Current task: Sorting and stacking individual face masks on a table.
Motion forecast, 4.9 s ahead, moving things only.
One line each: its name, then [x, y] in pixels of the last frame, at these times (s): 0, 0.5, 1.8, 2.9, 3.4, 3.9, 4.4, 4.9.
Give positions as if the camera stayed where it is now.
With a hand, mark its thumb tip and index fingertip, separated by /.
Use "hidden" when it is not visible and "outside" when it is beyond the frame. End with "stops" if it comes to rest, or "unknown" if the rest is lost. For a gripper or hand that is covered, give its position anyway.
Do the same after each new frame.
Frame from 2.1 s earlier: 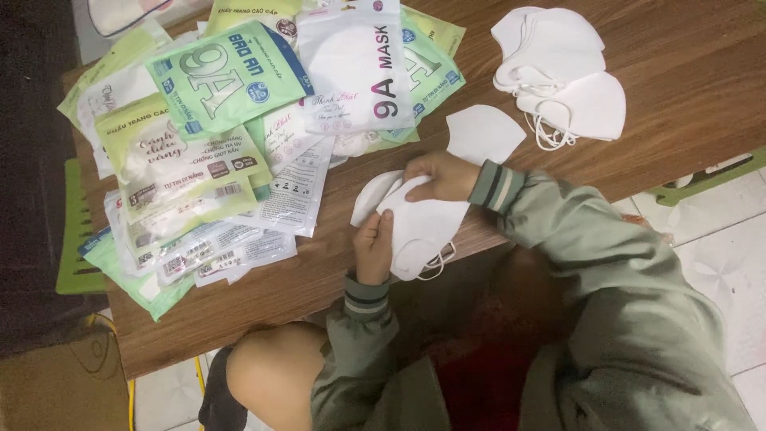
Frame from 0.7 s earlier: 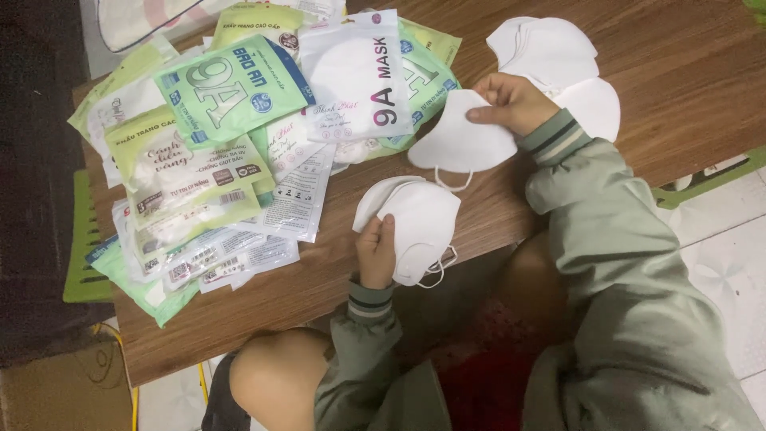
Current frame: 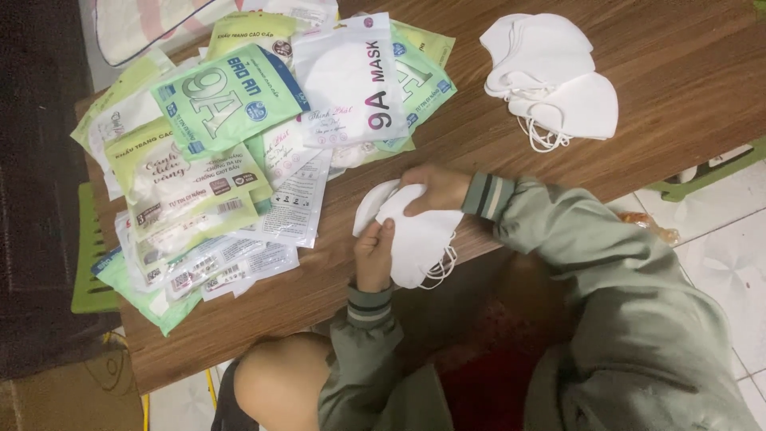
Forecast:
stack of white face masks: [410, 233] [352, 240] [394, 234] [399, 237] [399, 237] [399, 237] [414, 250] [406, 237]
small bunch of white face masks: hidden [405, 234] [491, 174] stops
white folded face mask: hidden hidden hidden [473, 160] [473, 158] [449, 173] [418, 249] [409, 237]
left hand: [388, 220]/[396, 214] [326, 227]/[336, 215] [369, 227]/[366, 211] [370, 227]/[370, 214] [371, 226]/[373, 213] [368, 225]/[371, 215] [385, 232]/[390, 230] [379, 218]/[385, 215]
right hand: [403, 213]/[398, 197] [396, 181]/[389, 173] [469, 144]/[472, 113] [471, 149]/[479, 117] [489, 126]/[481, 118] [449, 141]/[444, 136] [403, 218]/[395, 206] [476, 150]/[476, 110]

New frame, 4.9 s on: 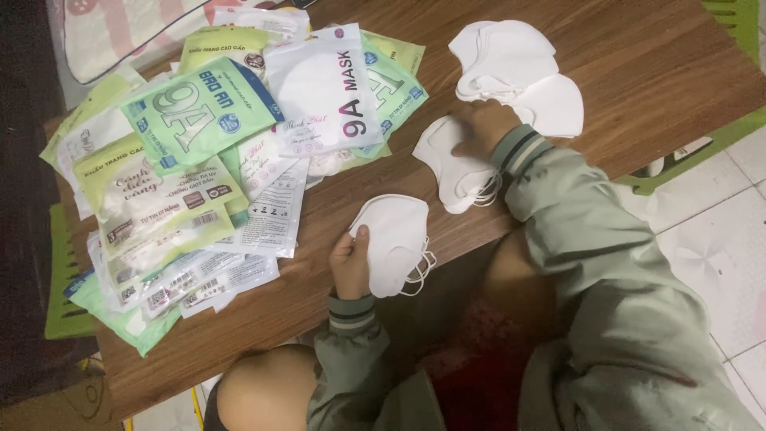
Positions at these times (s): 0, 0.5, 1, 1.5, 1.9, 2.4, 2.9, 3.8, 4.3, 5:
white folded face mask: [455, 160] [452, 164] [404, 236] [403, 248] [398, 242] [398, 243] [399, 245] hidden hidden hidden
white folded face mask: hidden hidden [453, 157] [453, 157] [453, 157] [453, 157] [451, 164] [394, 248] stops
white folded face mask: hidden hidden hidden hidden hidden hidden hidden [453, 158] [453, 158] [437, 156]
right hand: [455, 153]/[453, 115] [445, 134]/[438, 126] [390, 207]/[382, 195] [385, 220]/[376, 208] [425, 167]/[423, 143] [447, 161]/[454, 114] [455, 128]/[452, 115] [390, 218]/[378, 203] [447, 157]/[449, 111] [448, 120]/[444, 110]

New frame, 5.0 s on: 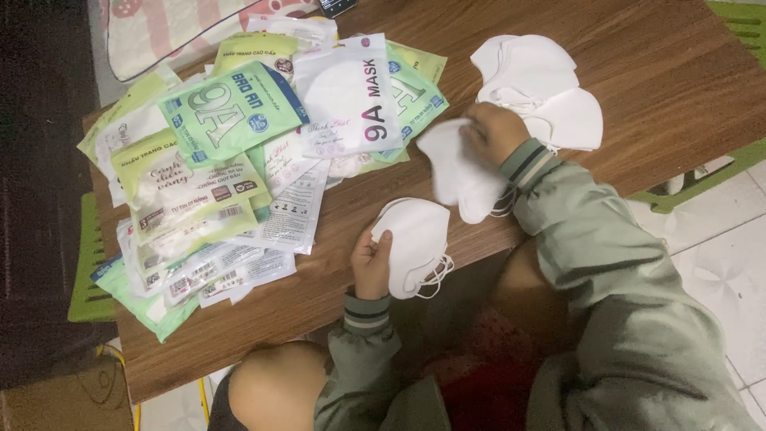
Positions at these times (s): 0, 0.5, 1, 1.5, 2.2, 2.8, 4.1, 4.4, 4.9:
white folded face mask: [455, 160] [426, 227] [414, 246] [416, 246] [416, 245] hidden hidden hidden hidden
white folded face mask: hidden [483, 159] [483, 159] [483, 159] [462, 126] [428, 245] [425, 249] stops
white folded face mask: hidden hidden hidden hidden [485, 173] [485, 173] [485, 173] [479, 170] [457, 147]
left hand: [385, 232]/[379, 219] [378, 232]/[387, 224] [376, 230]/[390, 227] stops
right hand: [467, 127]/[463, 118] [424, 192]/[414, 183] [407, 206]/[404, 201] [465, 165]/[466, 125] [473, 112]/[474, 100] [414, 216]/[408, 205] [469, 154]/[471, 137] [469, 141]/[470, 131] [468, 112]/[466, 104]

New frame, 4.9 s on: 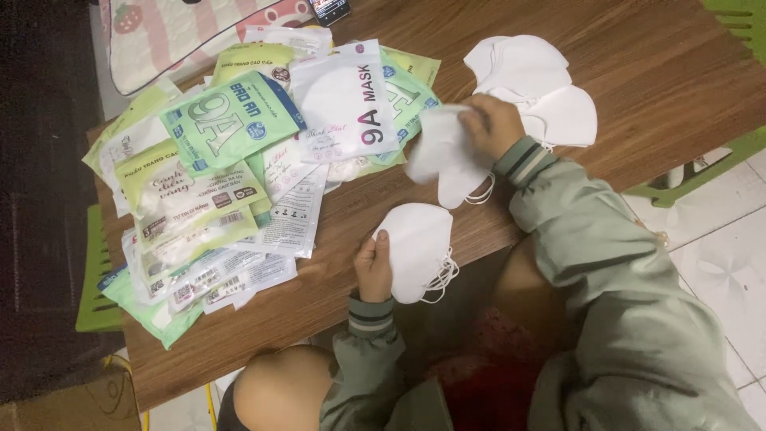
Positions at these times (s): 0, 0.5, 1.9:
white folded face mask: [443, 146] [426, 232] [423, 243]
left hand: [381, 229]/[392, 227] [378, 230]/[389, 227] [396, 237]/[392, 226]
right hand: [461, 114]/[459, 105] [411, 204]/[406, 192] [459, 152]/[467, 125]

